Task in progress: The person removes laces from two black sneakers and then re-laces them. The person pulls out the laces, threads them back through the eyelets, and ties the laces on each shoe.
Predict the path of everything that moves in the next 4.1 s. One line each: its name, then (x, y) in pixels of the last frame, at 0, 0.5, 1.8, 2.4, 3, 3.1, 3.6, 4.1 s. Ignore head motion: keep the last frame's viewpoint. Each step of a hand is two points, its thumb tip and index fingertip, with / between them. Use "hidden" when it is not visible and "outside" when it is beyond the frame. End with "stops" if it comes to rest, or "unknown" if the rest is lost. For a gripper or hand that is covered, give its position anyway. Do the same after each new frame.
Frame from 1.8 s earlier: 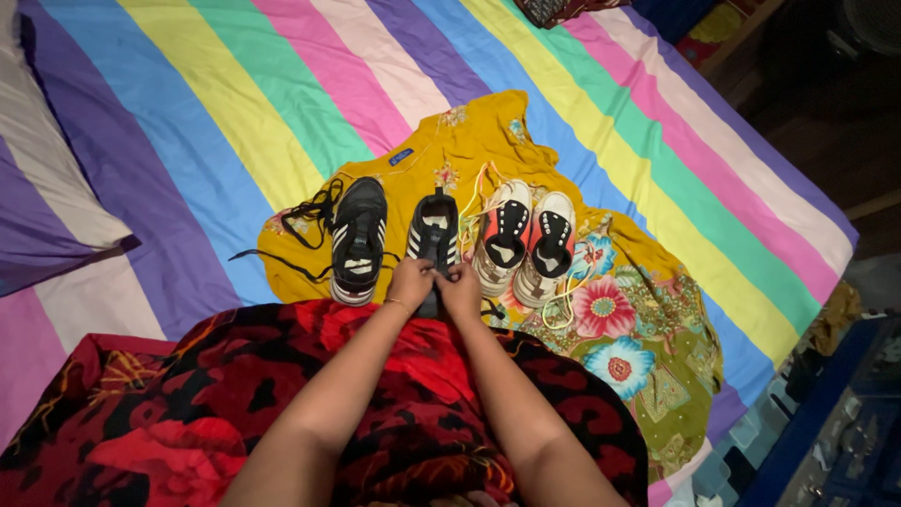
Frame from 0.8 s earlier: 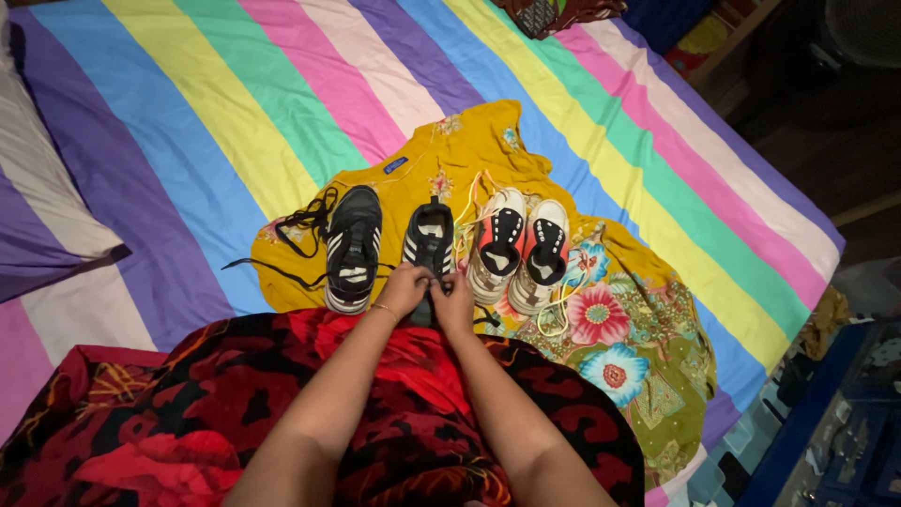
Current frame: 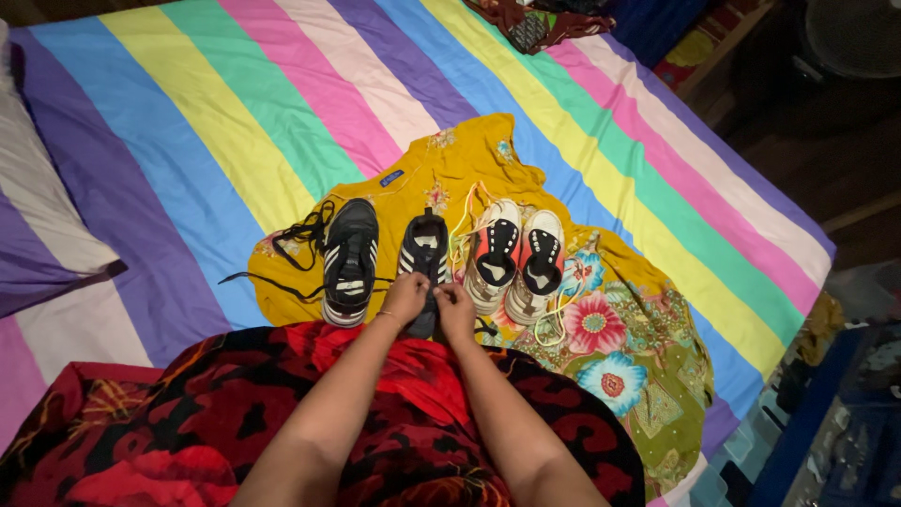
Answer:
black shoelace: (431, 289) (431, 290) (433, 289) (460, 276) (534, 270) (487, 295) (424, 290) (441, 283)
left hand: (426, 284)/(425, 282) (425, 286)/(429, 286) (429, 288)/(429, 286) (414, 283)/(426, 277) (415, 287)/(422, 277) (408, 287)/(409, 274) (403, 290)/(398, 287) (378, 272)/(377, 274)
right hand: (436, 291)/(441, 291) (436, 291)/(440, 288) (438, 293)/(441, 285) (508, 258)/(510, 259) (659, 247)/(665, 245) (580, 227)/(581, 223) (444, 293)/(451, 292) (502, 278)/(511, 283)

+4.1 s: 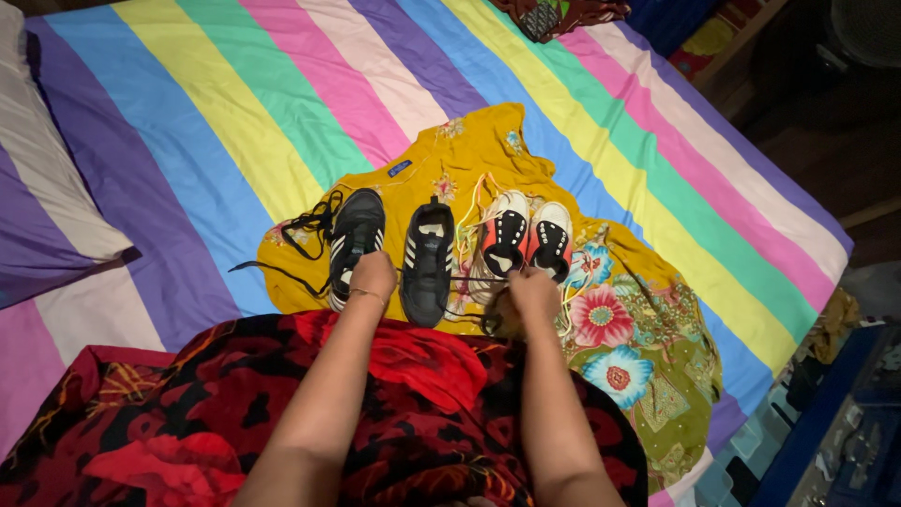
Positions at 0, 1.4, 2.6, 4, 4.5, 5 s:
black shoelace: (450, 277) (449, 281) (450, 255) (508, 202) stops
left hand: (388, 265)/(387, 267) (225, 171)/(257, 168) (439, 254)/(449, 230) (422, 285)/(435, 263) (414, 264)/(425, 260) (417, 267)/(433, 262)
right hand: (512, 273)/(521, 279) (668, 250)/(650, 262) (484, 257)/(474, 247) (615, 127)/(601, 120) (589, 154)/(577, 148) (584, 158)/(571, 153)

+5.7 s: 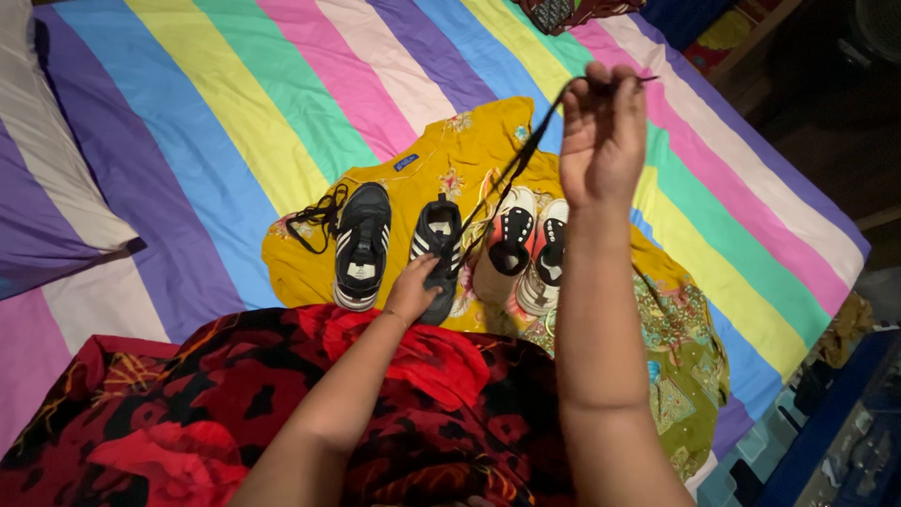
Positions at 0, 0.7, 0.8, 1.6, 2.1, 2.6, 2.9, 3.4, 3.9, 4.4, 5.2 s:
black shoelace: (512, 169) (434, 194) (418, 261) (425, 260) (426, 262) (423, 263) (424, 259) (427, 262) (427, 260) (422, 250) (407, 203)
left hand: (438, 291)/(437, 260) (354, 203)/(360, 193) (299, 189)/(304, 180) (431, 254)/(419, 248) (428, 247)/(417, 248) (418, 249)/(414, 248) (422, 251)/(417, 250) (421, 259)/(420, 248) (419, 256)/(417, 236) (430, 264)/(419, 232) (432, 270)/(428, 254)
right hand: (635, 81)/(620, 72) (536, 172)/(526, 174) (555, 175)/(545, 182) (436, 264)/(438, 260) (432, 267)/(434, 262) (432, 274)/(433, 271) (431, 271)/(432, 268) (430, 268)/(434, 261) (422, 263)/(425, 253) (422, 246)/(426, 240) (430, 176)/(428, 159)

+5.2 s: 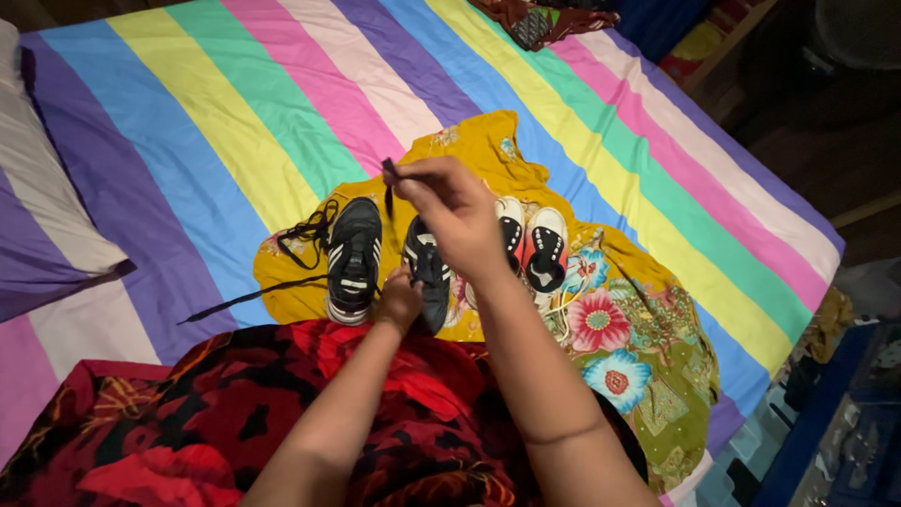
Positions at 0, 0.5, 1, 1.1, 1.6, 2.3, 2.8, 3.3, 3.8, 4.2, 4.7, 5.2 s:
black shoelace: (391, 218) (393, 274) (391, 268) (391, 266) (390, 270) (427, 279) (432, 280) (435, 278) (434, 280) (437, 279) (438, 272) (450, 260)
left hand: (422, 282)/(417, 266) (396, 299)/(383, 290) (335, 207)/(352, 213) (316, 200)/(345, 194) (348, 206)/(347, 184) (422, 277)/(422, 273) (428, 279)/(429, 274) (431, 283)/(424, 283) (428, 280)/(429, 277) (430, 279)/(430, 275) (431, 275)/(430, 267) (407, 267)/(403, 248)
right hand: (413, 191)/(411, 175) (405, 280)/(398, 261) (432, 275)/(426, 286) (424, 290)/(420, 300) (411, 335)/(409, 325) (433, 279)/(443, 273) (435, 283)/(447, 273) (440, 288)/(445, 275) (439, 289)/(443, 274) (440, 288)/(445, 274) (448, 272)/(452, 272) (465, 249)/(467, 246)

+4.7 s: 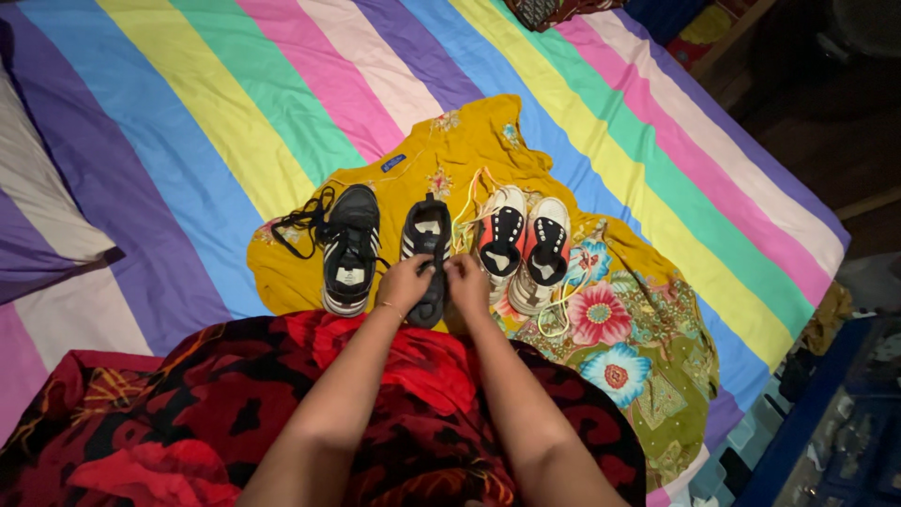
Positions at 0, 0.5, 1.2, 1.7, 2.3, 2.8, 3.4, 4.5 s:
black shoelace: (438, 265) (450, 253) (478, 260) (428, 277) (446, 256) (457, 256) (511, 251) (421, 263)
left hand: (430, 268)/(430, 260) (406, 260)/(402, 240) (410, 258)/(419, 241) (400, 261)/(397, 292) (385, 242)/(396, 239) (386, 236)/(398, 231) (410, 253)/(404, 245) (404, 258)/(400, 252)
right hand: (448, 265)/(451, 265) (466, 243)/(467, 240) (534, 228)/(536, 224) (426, 283)/(429, 284) (459, 254)/(457, 252) (512, 229)/(503, 225) (628, 213)/(621, 200) (421, 266)/(422, 261)

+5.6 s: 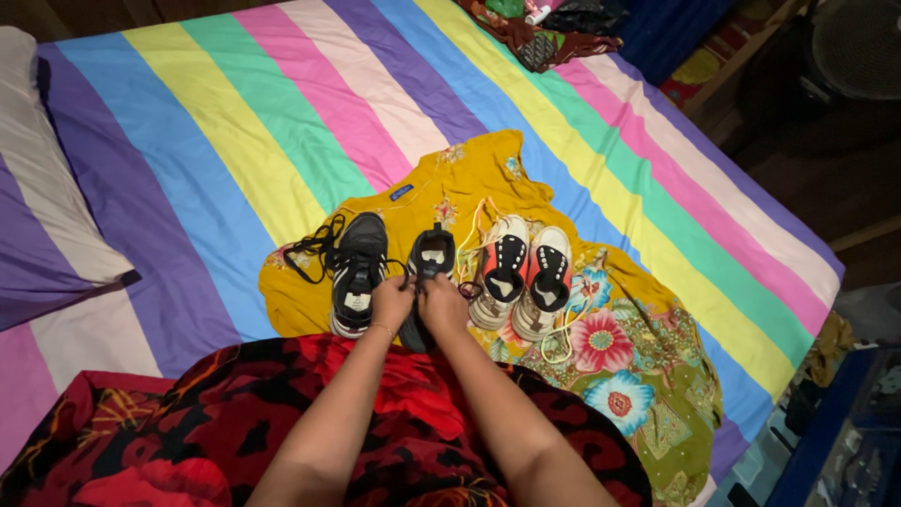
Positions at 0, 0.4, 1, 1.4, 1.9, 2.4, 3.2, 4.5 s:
black shoelace: (420, 284) (416, 286) (411, 280) (409, 262) (400, 221) (395, 280) (374, 301) (432, 290)
left hand: (412, 284)/(411, 277) (410, 284)/(407, 283) (417, 287)/(402, 272) (417, 288)/(406, 272) (421, 290)/(411, 279) (375, 262)/(375, 264) (236, 207)/(256, 192) (426, 286)/(429, 281)
right hand: (422, 293)/(425, 292) (421, 290)/(421, 281) (417, 282)/(419, 276) (404, 232)/(405, 227) (394, 171)/(391, 156) (404, 262)/(396, 234) (390, 315)/(383, 299) (436, 293)/(451, 279)

